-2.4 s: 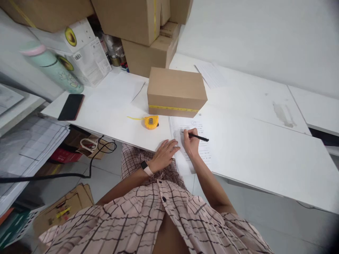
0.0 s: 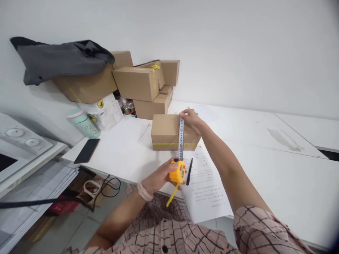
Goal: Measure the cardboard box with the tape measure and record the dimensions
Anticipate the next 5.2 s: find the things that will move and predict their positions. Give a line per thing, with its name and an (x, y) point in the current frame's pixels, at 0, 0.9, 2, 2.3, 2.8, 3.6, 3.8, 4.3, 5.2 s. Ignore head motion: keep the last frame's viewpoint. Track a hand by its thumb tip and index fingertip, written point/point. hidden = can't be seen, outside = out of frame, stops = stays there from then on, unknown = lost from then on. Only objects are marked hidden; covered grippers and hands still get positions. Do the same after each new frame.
yellow tape measure: (177, 172) (156, 152) (178, 169) (179, 171) (160, 179) (170, 182) (163, 164) (158, 160) (158, 160)
small cardboard box with yellow tape stripe: (174, 132) (174, 132) (176, 124) (175, 124) (174, 134) stops
left hand: (177, 161)/(182, 161) (160, 148)/(158, 143) (183, 166)/(181, 161) (185, 169)/(182, 163) (164, 180)/(163, 168) (175, 192)/(168, 165) (166, 172)/(163, 154) (175, 186)/(179, 174) (179, 191)/(188, 184)
right hand: (181, 112)/(182, 115) (199, 108)/(194, 112) (185, 103)/(187, 114) (181, 107)/(187, 114) (181, 124)/(187, 123) (185, 171)/(188, 180) (186, 167)/(192, 165) (200, 174)/(196, 168) (181, 168)/(184, 172)

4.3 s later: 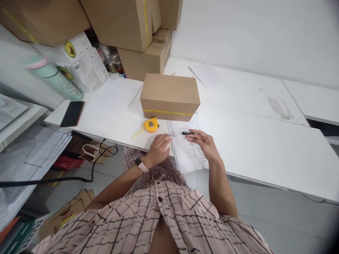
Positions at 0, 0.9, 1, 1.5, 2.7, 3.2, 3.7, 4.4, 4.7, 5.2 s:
black pen: (189, 133) (189, 135) (189, 134) (187, 133) (186, 133) (187, 133) (188, 133) (187, 132) (188, 133) (184, 140)
left hand: (167, 147)/(172, 137) (171, 151)/(179, 145) (170, 151)/(179, 145) (171, 151)/(177, 145) (171, 151)/(177, 145) (171, 151)/(178, 145) (171, 151)/(177, 146) (171, 151)/(178, 145) (171, 151)/(177, 145) (158, 136)/(158, 128)
right hand: (192, 137)/(189, 131) (174, 132)/(177, 135) (175, 132)/(178, 135) (175, 133)/(179, 137) (175, 133)/(179, 137) (176, 134)/(179, 136) (177, 133)/(180, 137) (177, 133)/(180, 136) (177, 133)/(180, 136) (190, 134)/(184, 132)

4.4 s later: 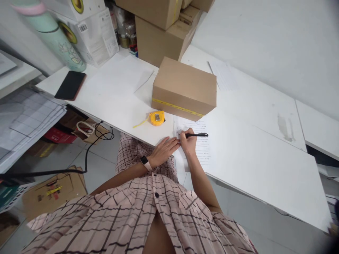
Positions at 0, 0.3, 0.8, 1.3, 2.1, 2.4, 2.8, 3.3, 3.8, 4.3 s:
yellow tape measure: (157, 118) (157, 118) (157, 117) (170, 127) (137, 58) (142, 60) (146, 61) (157, 107) (176, 132) (159, 119)
black pen: (195, 135) (196, 135) (188, 140) stops
left hand: (172, 149)/(180, 144) (172, 149)/(180, 145) (163, 131)/(165, 124) (174, 135)/(174, 123) unknown
right hand: (183, 132)/(185, 136) (183, 132)/(186, 136) (195, 135)/(190, 132) (184, 120)/(176, 121) (224, 83)/(230, 82) (215, 83)/(212, 89) (214, 84)/(212, 91) (222, 64)/(215, 73) (196, 64)/(195, 69) (236, 54)/(220, 64)

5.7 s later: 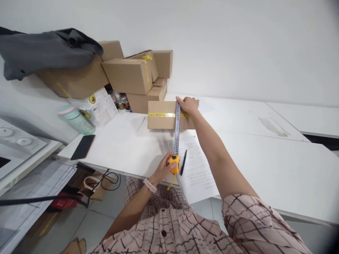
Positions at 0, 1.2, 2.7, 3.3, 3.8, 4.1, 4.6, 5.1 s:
yellow tape measure: (174, 164) (158, 196) (156, 154) stops
black pen: (183, 162) (183, 162) (195, 164) (191, 160) stops
small cardboard box with yellow tape stripe: (170, 116) (171, 127) stops
left hand: (178, 163)/(176, 157) (163, 205)/(162, 184) (185, 194)/(183, 175) (177, 184)/(181, 174) stops
right hand: (177, 96)/(182, 105) (197, 127)/(190, 128) (197, 162)/(195, 161) (176, 158)/(179, 160) (177, 160)/(182, 164) stops

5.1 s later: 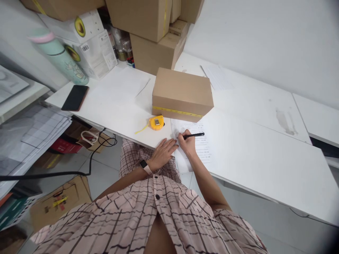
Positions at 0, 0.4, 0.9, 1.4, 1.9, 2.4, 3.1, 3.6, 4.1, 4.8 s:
yellow tape measure: (157, 123) (157, 123) (157, 123) (157, 123) (157, 123) (158, 123) (166, 116) (138, 71) (145, 74) (183, 138)
black pen: (192, 135) (192, 135) (193, 135) (193, 135) (194, 135) (190, 143) (195, 143) stops
left hand: (172, 154)/(178, 146) (172, 155)/(177, 146) (172, 154)/(177, 146) (172, 155)/(178, 146) (171, 154)/(178, 147) (161, 131)/(160, 120) (168, 120)/(167, 104) unknown
right hand: (180, 134)/(183, 138) (180, 134)/(183, 138) (181, 133)/(184, 138) (181, 133)/(184, 137) (183, 132)/(186, 137) (197, 138)/(192, 132) (203, 107)/(202, 112) (209, 87)/(211, 89) (208, 86)/(206, 94) (193, 69)/(192, 76)

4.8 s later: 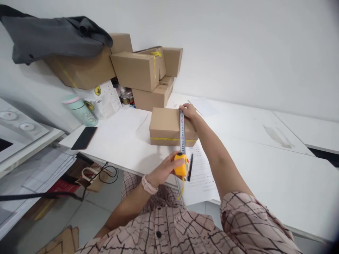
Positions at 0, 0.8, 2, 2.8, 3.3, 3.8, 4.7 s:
yellow tape measure: (181, 165) (152, 150) (175, 162) (167, 165) (159, 196) (167, 176) (154, 151)
black pen: (190, 167) (190, 167) (190, 167) (190, 167) (190, 167) (190, 167) (198, 165)
small cardboard box with yellow tape stripe: (172, 127) (172, 127) (176, 116) (177, 117) (175, 129) stops
left hand: (185, 160)/(185, 157) (159, 151)/(153, 142) (180, 162)/(178, 156) (172, 169)/(169, 157) (163, 207)/(164, 182) (171, 185)/(164, 160) (183, 193)/(183, 175)
right hand: (180, 107)/(181, 111) (204, 108)/(197, 112) (188, 96)/(192, 104) (188, 101)/(192, 105) (207, 133)/(196, 134) (181, 162)/(182, 170) (189, 162)/(187, 163)

